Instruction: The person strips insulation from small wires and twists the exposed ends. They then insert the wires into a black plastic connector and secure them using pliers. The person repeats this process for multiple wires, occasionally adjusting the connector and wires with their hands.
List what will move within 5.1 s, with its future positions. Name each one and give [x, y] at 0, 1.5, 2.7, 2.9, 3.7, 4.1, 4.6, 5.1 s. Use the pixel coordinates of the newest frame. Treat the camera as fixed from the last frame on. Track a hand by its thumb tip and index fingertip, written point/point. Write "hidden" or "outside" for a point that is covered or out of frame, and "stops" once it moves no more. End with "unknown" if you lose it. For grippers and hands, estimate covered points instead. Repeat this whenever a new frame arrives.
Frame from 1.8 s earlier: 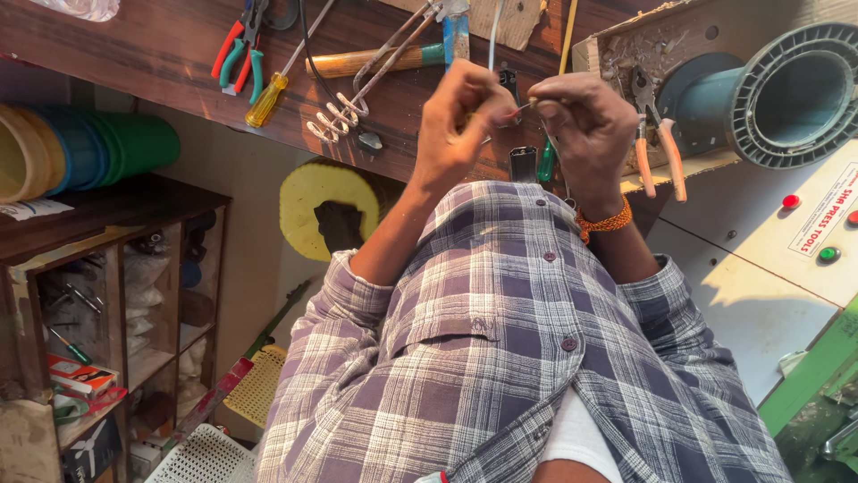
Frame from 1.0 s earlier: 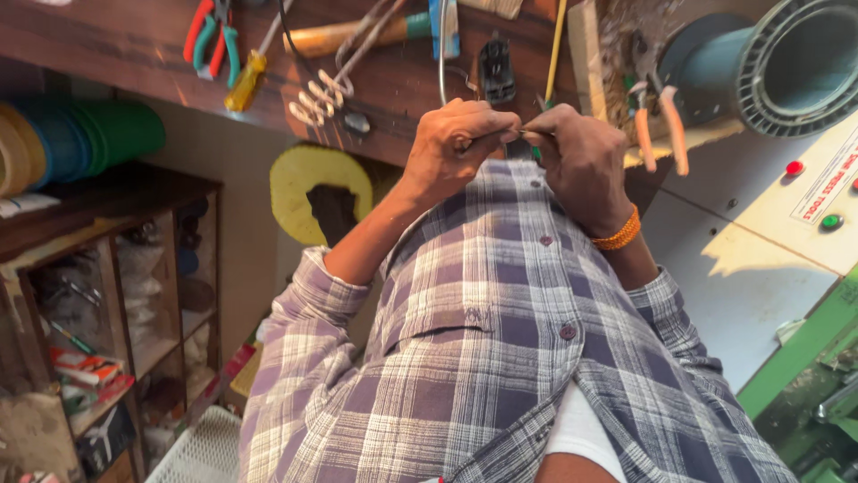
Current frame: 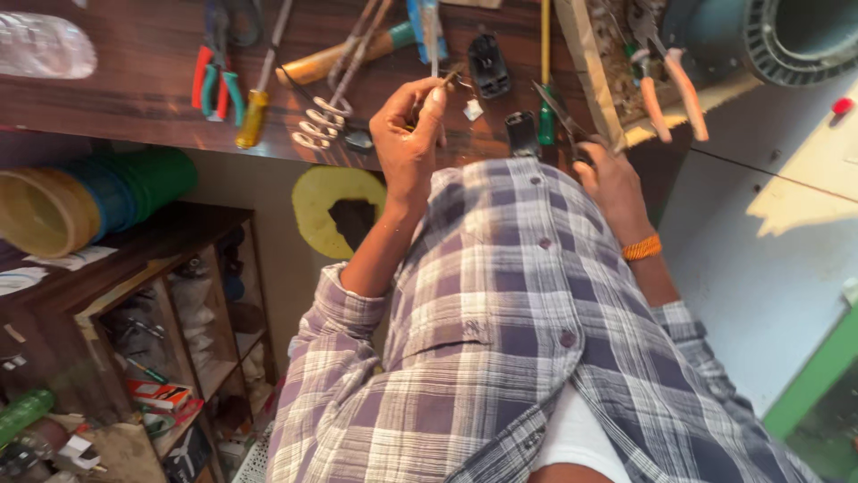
grey cable with coloured wire ends: [434, 60] [430, 97] [450, 59] [440, 70] [487, 69] [510, 71] [498, 79] [496, 76]
metal scissors: [568, 125] [571, 144] [583, 153] [558, 130] stops
left hand: [441, 94]/[447, 85] [482, 149]/[486, 140] [465, 97]/[474, 81] [482, 125]/[486, 112] [513, 134]/[509, 36] [508, 136]/[497, 102] [486, 134]/[487, 116] [477, 138]/[469, 120]
right hand: [574, 162]/[581, 139] [604, 128]/[603, 131] [584, 179]/[603, 160] [562, 159]/[559, 144] [539, 140]/[526, 148] [522, 127]/[518, 119] [500, 136]/[501, 126] [488, 138]/[486, 126]

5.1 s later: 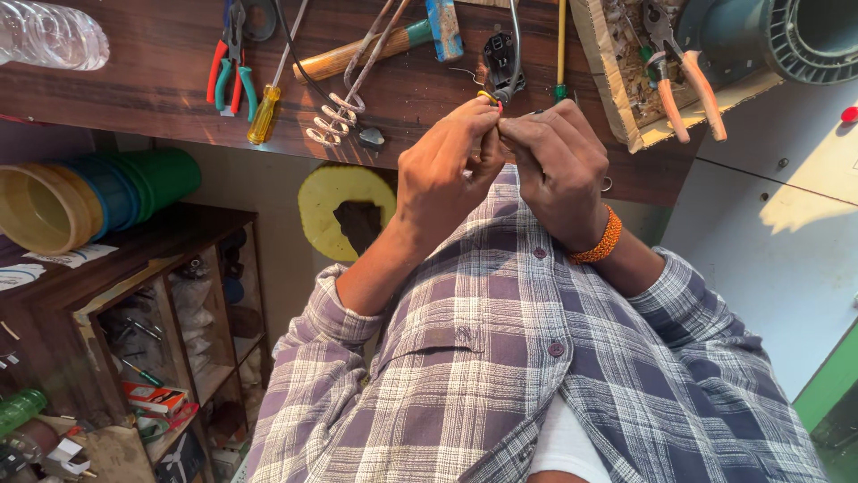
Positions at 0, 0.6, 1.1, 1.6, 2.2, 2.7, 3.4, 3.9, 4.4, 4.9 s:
grey cable with coloured wire ends: [516, 70] [522, 65] [510, 85] [529, 62] [513, 66] [512, 71] [517, 76] [507, 82] [503, 89] [521, 63]
left hand: [494, 132]/[488, 113] [500, 117]/[499, 97] [490, 119]/[489, 109] [512, 96]/[513, 89] [516, 103]/[516, 101] [527, 115]/[524, 98] [529, 118]/[532, 117] [536, 132]/[531, 117] [539, 128]/[540, 114] [525, 103]/[531, 96]
right hand: [506, 133]/[506, 119] [517, 122]/[512, 114] [531, 95]/[542, 97] [648, 46]/[610, 80] [555, 85]/[534, 91] [552, 93]/[544, 116] [542, 115]/[554, 104] [553, 118]/[548, 133] [544, 127]/[559, 124] [577, 94]/[544, 116]

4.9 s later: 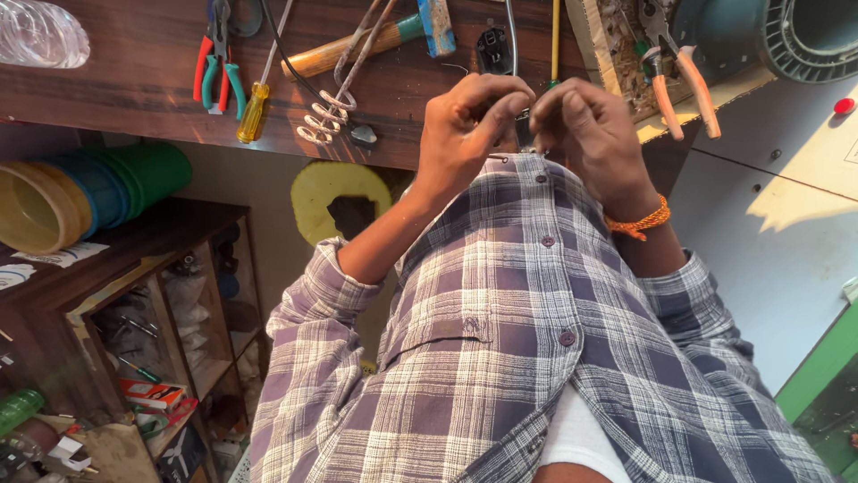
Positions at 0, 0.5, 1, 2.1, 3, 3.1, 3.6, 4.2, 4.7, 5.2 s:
grey cable with coloured wire ends: [515, 62] [521, 76] [528, 85] [540, 88] [538, 64] [535, 67] [530, 58] [516, 68] [516, 40] [506, 68]
left hand: [518, 102]/[525, 95] [534, 148]/[532, 97] [529, 129]/[529, 115] [525, 134]/[543, 142] [530, 108]/[547, 88] [530, 110]/[541, 95] [519, 94]/[525, 83] [527, 111]/[530, 100] [494, 84]/[499, 79] [515, 134]/[520, 114]
right hand: [571, 93]/[538, 114] [542, 122]/[534, 130] [539, 121]/[550, 122] [545, 130]/[561, 124] [552, 99]/[562, 93] [551, 100]/[561, 97] [568, 85]/[559, 78] [550, 99]/[563, 98] [541, 71]/[529, 58] [563, 96]/[566, 94]

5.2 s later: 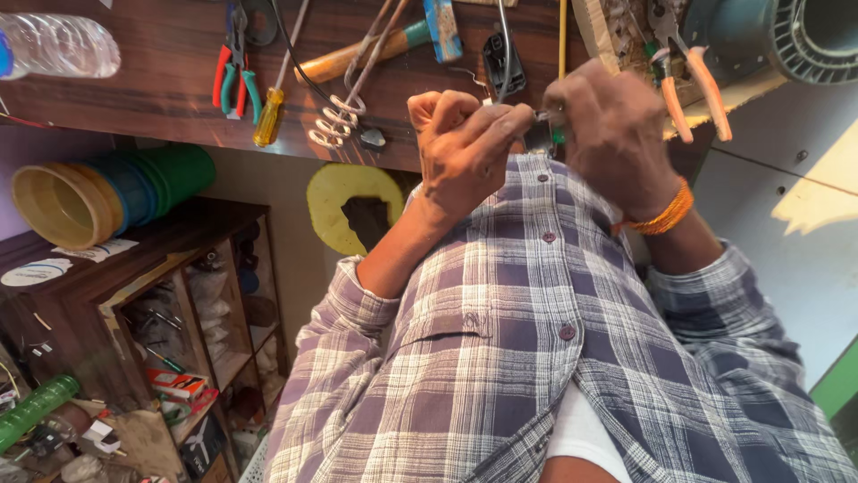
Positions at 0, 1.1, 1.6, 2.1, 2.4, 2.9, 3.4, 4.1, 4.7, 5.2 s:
grey cable with coloured wire ends: [508, 72] [518, 54] [529, 32] [551, 33] [547, 46] [549, 49] [550, 46] [529, 48] [528, 58] [534, 46]
left hand: [516, 138]/[520, 118] [504, 83]/[508, 62] [480, 84]/[493, 71] [459, 85]/[466, 59] [476, 104]/[480, 90] [483, 118]/[475, 87] [486, 116]/[484, 105] [487, 116]/[487, 103] [357, 96]/[368, 92] [496, 105]/[491, 78]
right hand: [567, 98]/[569, 97] [532, 57]/[546, 55] [500, 111]/[514, 58] [498, 91]/[505, 78] [489, 97]/[501, 92] [501, 98]/[507, 94] [495, 105]/[508, 103] [501, 120]/[505, 108] [536, 91]/[539, 90] [514, 100]/[513, 96]

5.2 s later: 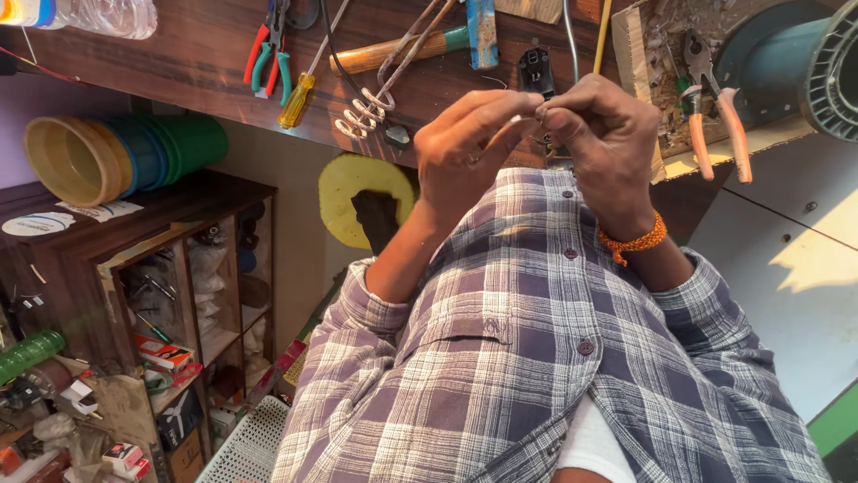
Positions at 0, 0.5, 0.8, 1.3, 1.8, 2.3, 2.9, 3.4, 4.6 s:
grey cable with coloured wire ends: [575, 67] [598, 79] [579, 65] [566, 74] [564, 98] [562, 78] [585, 80] [597, 70] [536, 88]
left hand: [529, 119]/[530, 92] [531, 123]/[523, 124] [475, 101]/[478, 105] [517, 130]/[518, 116] [492, 165]/[485, 157] [491, 137]/[494, 111] [506, 156]/[498, 139] [494, 149]/[495, 116] [519, 154]/[522, 153]
right hand: [547, 117]/[546, 113] [540, 123]/[550, 130] [531, 129]/[540, 120] [529, 130]/[528, 130] [511, 162]/[512, 162] [529, 120]/[522, 136] [516, 141]/[524, 132] [516, 132]/[525, 130] [535, 138]/[531, 149]

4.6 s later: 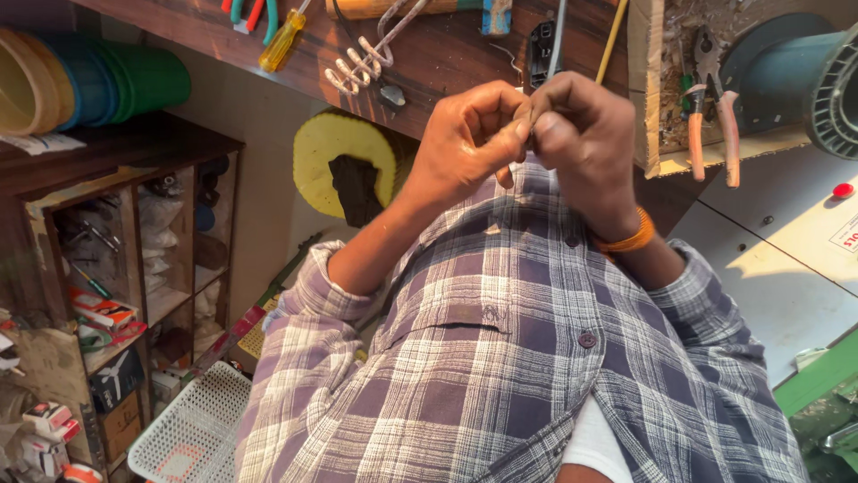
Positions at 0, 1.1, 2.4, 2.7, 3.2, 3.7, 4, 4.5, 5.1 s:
grey cable with coloured wire ends: [554, 60] [578, 46] [565, 49] [563, 61] [539, 61] [551, 79] [522, 85] [533, 81] [579, 76]
metal scissors: hidden hidden hidden hidden hidden [622, 162] [611, 158] [601, 154] [568, 164]
left hand: [527, 129]/[528, 129] [514, 105]/[519, 92] [512, 114]/[512, 96] [491, 128]/[481, 124] [439, 103]/[441, 82] [469, 120]/[472, 111] [455, 112]/[459, 109] [480, 107]/[490, 108] [552, 105]/[561, 106]
right hand: [545, 114]/[537, 125] [528, 102]/[543, 94] [523, 112]/[530, 102] [513, 121]/[527, 118] [548, 112]/[544, 116] [495, 136]/[501, 128] [578, 137]/[579, 121] [591, 169]/[616, 147] [554, 185]/[570, 167]

